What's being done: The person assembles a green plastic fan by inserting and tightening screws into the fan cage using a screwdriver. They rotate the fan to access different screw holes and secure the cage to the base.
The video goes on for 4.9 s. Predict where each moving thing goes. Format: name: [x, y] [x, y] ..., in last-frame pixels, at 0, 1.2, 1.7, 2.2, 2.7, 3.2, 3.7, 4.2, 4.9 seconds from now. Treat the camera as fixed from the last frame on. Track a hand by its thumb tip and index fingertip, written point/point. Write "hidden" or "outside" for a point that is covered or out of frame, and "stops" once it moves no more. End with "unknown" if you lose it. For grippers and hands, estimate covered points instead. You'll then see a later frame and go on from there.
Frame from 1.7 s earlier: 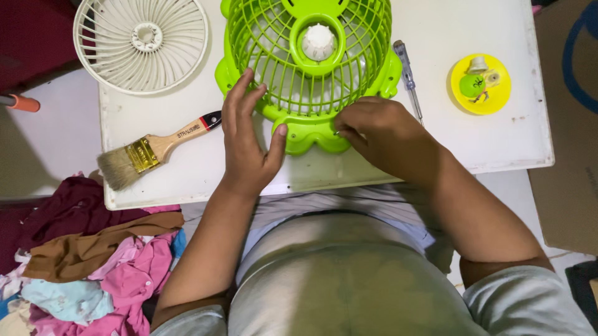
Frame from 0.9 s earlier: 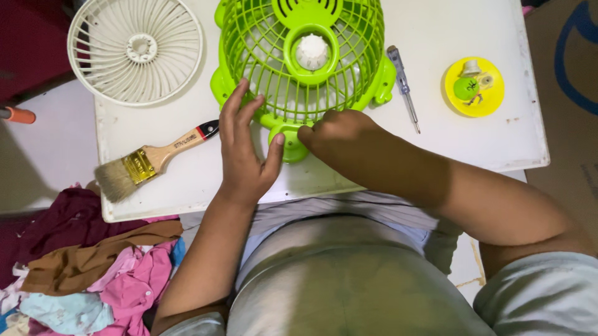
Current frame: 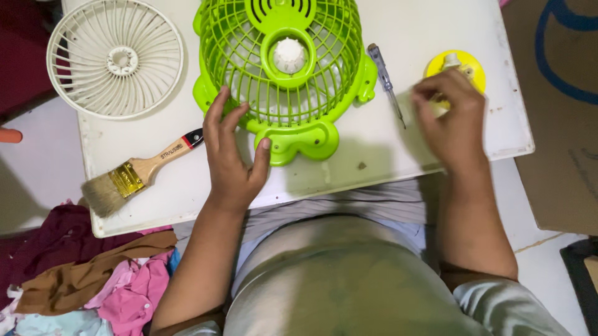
small metal screw: hidden [341, 134] [320, 139] [299, 144] [277, 149] [277, 149] [274, 153] hidden hidden
left hand: [266, 138]/[245, 106] [257, 130]/[244, 102] [258, 132]/[244, 103] [261, 132]/[244, 103] [261, 133]/[246, 104] [272, 153]/[267, 145] [272, 150]/[267, 142] [265, 141]/[267, 136] [264, 138]/[267, 134]
right hand: [417, 97]/[420, 94] [349, 139]/[347, 129] [278, 146]/[279, 145] [281, 147]/[285, 147] [299, 147]/[286, 146] [309, 140]/[303, 135] [316, 145]/[312, 144] [312, 142]/[308, 142] [312, 140]/[308, 140]

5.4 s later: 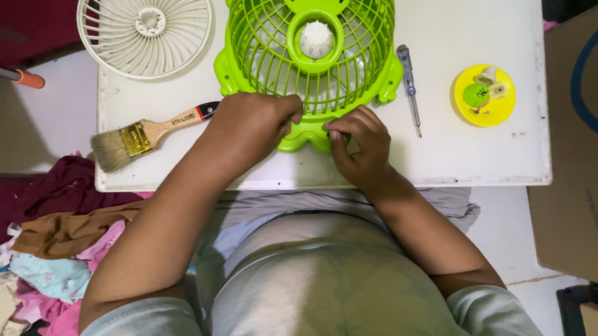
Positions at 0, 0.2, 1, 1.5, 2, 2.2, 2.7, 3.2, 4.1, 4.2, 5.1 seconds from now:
tester screwdriver with clear handle and brass cap: [410, 88] [410, 88] [410, 88] [410, 88] [410, 88] [410, 88] [410, 62] [454, 110] [390, 121] [388, 120] [371, 106]
left hand: [290, 127]/[291, 119] [288, 122]/[288, 118] [285, 130]/[284, 120] [291, 132]/[286, 120] [290, 126]/[287, 118] [291, 126]/[289, 118] [328, 156]/[339, 139] [329, 164]/[344, 126] [328, 155]/[343, 113] [328, 154]/[342, 114] [336, 143]/[343, 117]
right hand: [334, 128]/[329, 128] [333, 128]/[330, 128] [335, 128]/[330, 128] [335, 128]/[330, 129] [346, 120]/[343, 120] [396, 92]/[394, 89] [406, 78]/[418, 54] [478, 103]/[491, 97] [399, 119]/[409, 109] [394, 118]/[406, 111] [353, 104]/[374, 95]

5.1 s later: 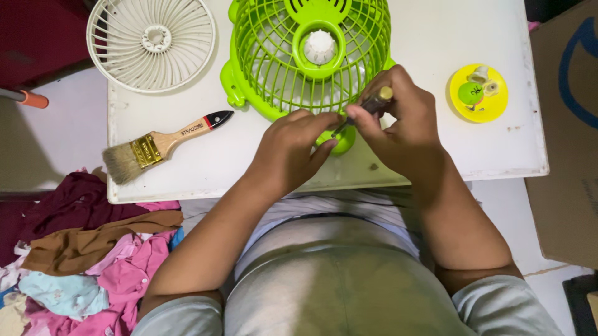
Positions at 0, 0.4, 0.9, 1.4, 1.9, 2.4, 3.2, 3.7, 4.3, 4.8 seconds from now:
tester screwdriver with clear handle and brass cap: [364, 108] [358, 99] [362, 97] [360, 97] hidden [352, 111] hidden hidden hidden hidden
left hand: [334, 145]/[340, 119] [340, 131]/[341, 110] [331, 132]/[337, 120] [342, 137]/[341, 117] [339, 137]/[340, 126] [341, 133]/[344, 117] [343, 137]/[350, 112] [362, 121]/[369, 58] [365, 132]/[374, 97] [359, 129]/[367, 90]
right hand: [348, 107]/[369, 97] [336, 107]/[360, 99] [346, 101]/[363, 91] [342, 103]/[365, 93] [365, 107]/[364, 89] [347, 107]/[374, 86] [365, 106]/[375, 95] [351, 116]/[365, 90] [348, 123]/[386, 112] [362, 120]/[372, 104]

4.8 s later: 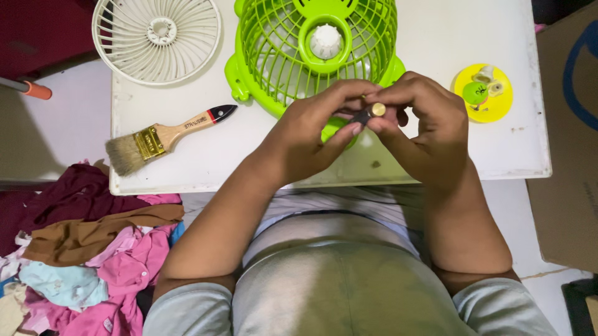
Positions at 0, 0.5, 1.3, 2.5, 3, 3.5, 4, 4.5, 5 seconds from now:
left hand: [364, 127]/[375, 87] [366, 122]/[368, 67] [367, 133]/[377, 87] [362, 127]/[367, 75] [361, 126]/[370, 87] [362, 129]/[372, 86] [371, 127]/[379, 82] [357, 130]/[373, 88] [278, 130]/[281, 99]
right hand: [369, 117]/[378, 101] [356, 104]/[389, 106] [360, 108]/[390, 107] [364, 112]/[371, 96] [350, 114]/[382, 110] [374, 119]/[376, 102] [364, 110]/[385, 103] [355, 110]/[381, 107] [388, 103]/[401, 94]

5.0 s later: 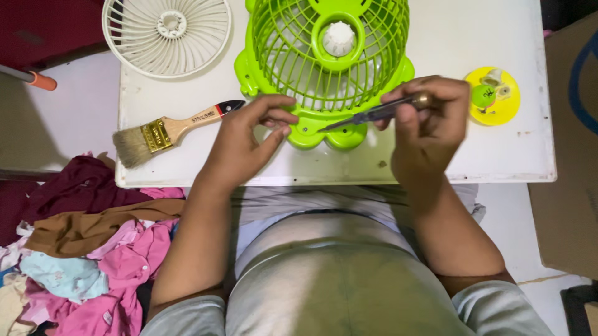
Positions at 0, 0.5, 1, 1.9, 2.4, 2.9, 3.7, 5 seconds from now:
tester screwdriver with clear handle and brass cap: [372, 115] [354, 113] [351, 114] [327, 99] [330, 109] [325, 120] [318, 116] [321, 118]
left hand: [289, 130]/[294, 99] [295, 140]/[306, 102] [295, 141]/[310, 107] [320, 129]/[311, 87] [326, 127]/[314, 72] [331, 132]/[329, 91] [318, 128]/[313, 80] [318, 129]/[319, 78]
right hand: [402, 107]/[414, 98] [377, 107]/[390, 95] [368, 110]/[381, 93] [315, 104]/[333, 90] [337, 111]/[333, 86] [309, 132]/[340, 115] [303, 122]/[333, 110] [329, 118]/[322, 101]

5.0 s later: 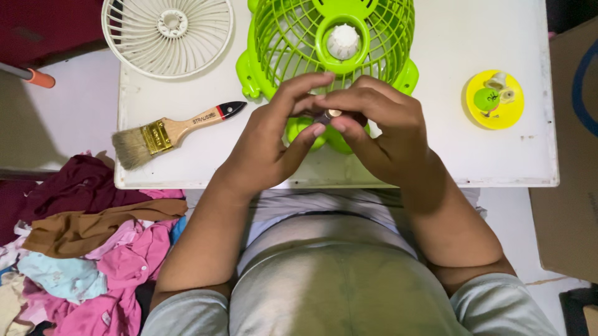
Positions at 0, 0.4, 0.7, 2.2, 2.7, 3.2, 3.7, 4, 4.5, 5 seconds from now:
left hand: [322, 129]/[323, 78] [331, 133]/[334, 86] [327, 124]/[313, 65] [324, 130]/[327, 92] [322, 129]/[324, 90] [324, 130]/[321, 91] [321, 131]/[317, 97] [324, 131]/[319, 97] [320, 136]/[322, 101] [319, 140]/[324, 114]
right hand: [333, 118]/[326, 100] [316, 119]/[350, 110] [331, 110]/[327, 83] [312, 121]/[342, 112] [329, 113]/[326, 98] [313, 117]/[340, 105] [324, 122]/[326, 105] [315, 127]/[332, 114] [307, 127]/[330, 111] [315, 136]/[331, 119]

